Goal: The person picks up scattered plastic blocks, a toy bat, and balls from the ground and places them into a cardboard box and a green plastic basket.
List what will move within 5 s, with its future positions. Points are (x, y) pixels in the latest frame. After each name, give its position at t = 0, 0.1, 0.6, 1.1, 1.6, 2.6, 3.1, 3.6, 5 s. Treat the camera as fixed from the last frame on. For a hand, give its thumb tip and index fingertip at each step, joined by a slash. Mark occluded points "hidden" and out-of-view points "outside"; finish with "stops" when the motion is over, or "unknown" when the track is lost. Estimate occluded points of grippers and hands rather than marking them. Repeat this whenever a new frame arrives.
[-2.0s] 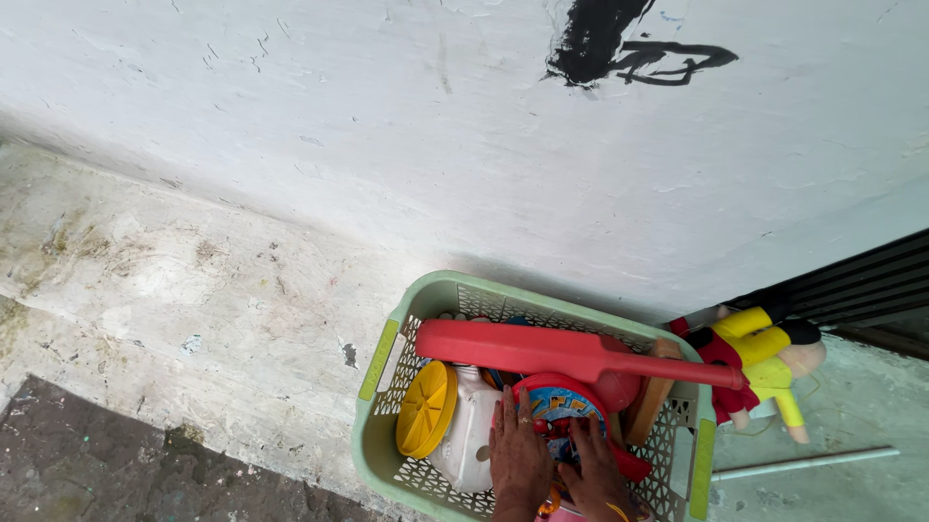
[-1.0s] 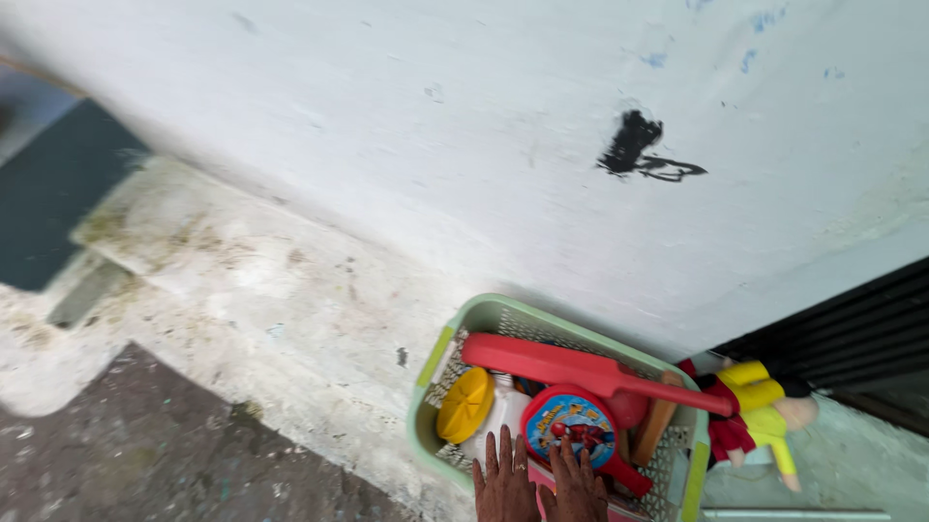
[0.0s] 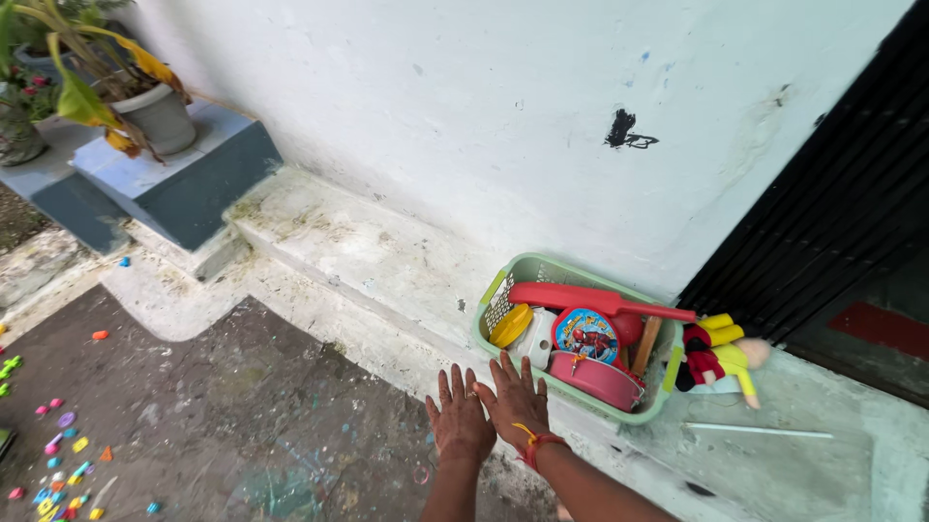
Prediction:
left hand: (489, 412)/(468, 369) (486, 415)/(461, 373) (480, 455)/(447, 409) outside/(381, 513) outside outside unknown
right hand: (476, 388)/(494, 360) (475, 397)/(492, 366) (480, 453)/(475, 401) outside/(419, 491) outside outside unknown

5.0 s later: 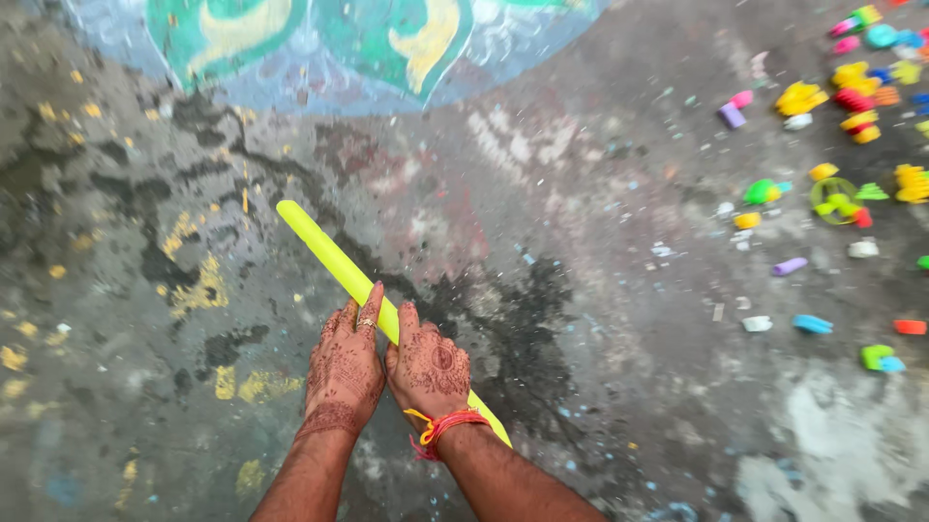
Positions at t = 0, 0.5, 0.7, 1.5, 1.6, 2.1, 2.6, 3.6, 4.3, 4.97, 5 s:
yellow plastic toy cricket stump: (390, 322) (398, 183) hidden hidden hidden hidden hidden hidden hidden hidden hidden
left hand: (375, 347)/(376, 285) (320, 235)/(270, 48) unknown
right hand: (393, 348)/(408, 309) (409, 280)/(465, 154) unknown

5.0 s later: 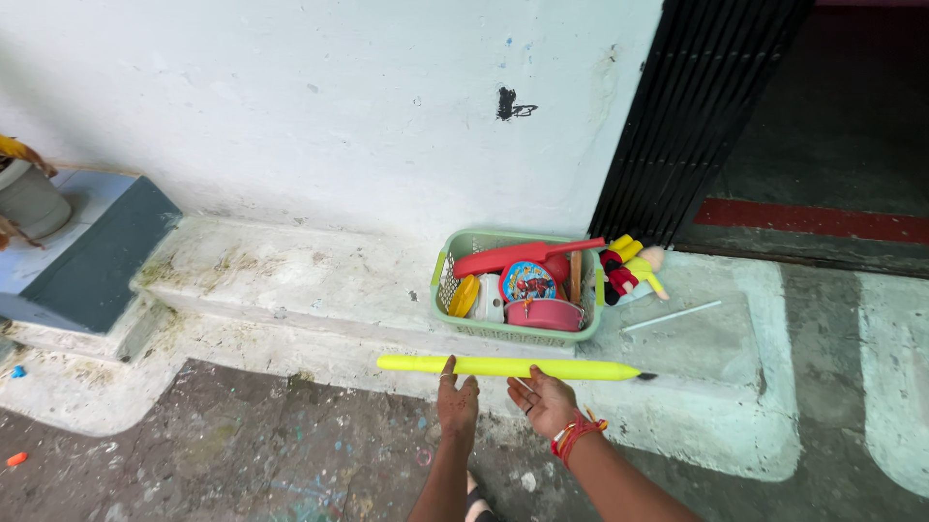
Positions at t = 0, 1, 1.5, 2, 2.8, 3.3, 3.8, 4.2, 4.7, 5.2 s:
yellow plastic toy cricket stump: (508, 367) (546, 296) (541, 303) (527, 308) (483, 288) (483, 288) hidden hidden hidden hidden
left hand: (473, 381)/(452, 360) (518, 326)/(499, 311) (524, 333)/(505, 322) (522, 335)/(501, 327) (447, 323)/(421, 315) (359, 447)/(325, 432) outside outside outside outside
right hand: (534, 368)/(529, 371) (565, 308)/(560, 312) (554, 316)/(550, 324) (555, 326)/(551, 333) (452, 326)/(453, 321) (381, 397)/(388, 386) outside outside outside outside

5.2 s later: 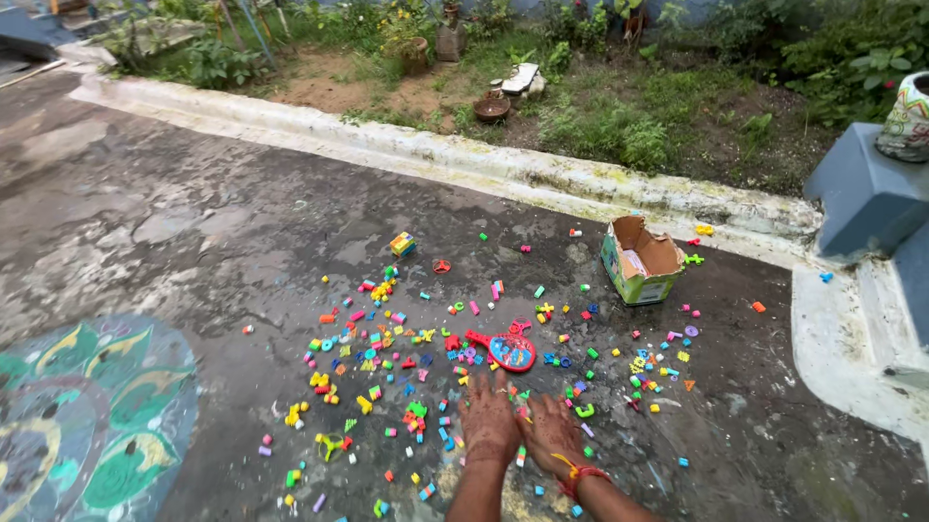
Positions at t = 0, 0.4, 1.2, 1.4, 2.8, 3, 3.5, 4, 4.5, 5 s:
red Spider-Man toy racket: (508, 351) (508, 351) (515, 364) (515, 361) (521, 361) (528, 359) (551, 365) (599, 346) (679, 403) outside
left hand: (515, 418)/(497, 372) (502, 374)/(495, 339) (508, 377)/(501, 370) (513, 378)/(504, 368) (521, 376)/(516, 371) (512, 370)/(491, 361) (521, 358)/(519, 352) (569, 331)/(568, 326) (627, 387)/(627, 379) (690, 482)/(694, 478)
right hand: (517, 420)/(533, 398) (527, 370)/(542, 355) (519, 388)/(530, 381) (523, 388)/(529, 383) (536, 376)/(555, 368) (545, 375)/(562, 372) (570, 371)/(568, 367) (620, 357)/(618, 352) (696, 430)/(690, 420) outside

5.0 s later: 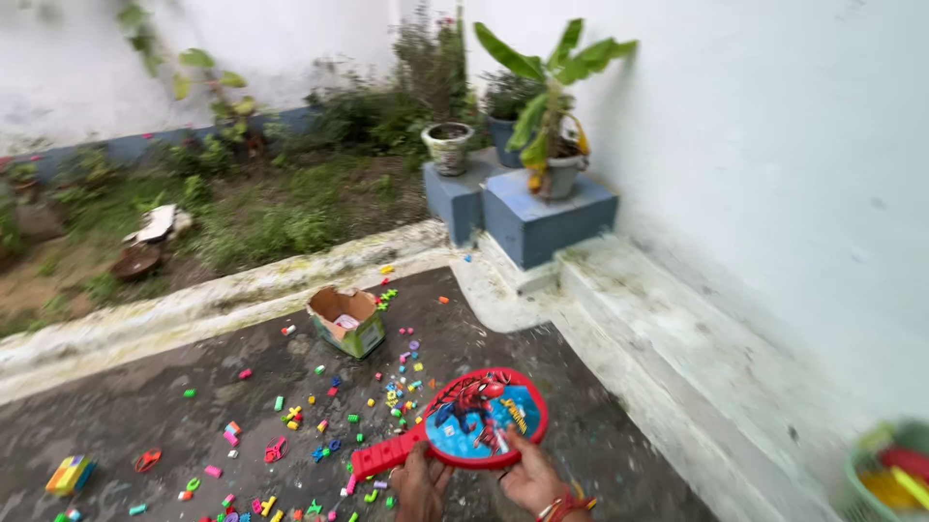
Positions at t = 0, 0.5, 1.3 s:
red Spider-Man toy racket: (478, 419) (551, 474) outside
left hand: (422, 443)/(426, 438) (473, 468)/(465, 472) (741, 494)/(735, 494)
right hand: (510, 428)/(505, 424) (595, 492)/(586, 491) outside

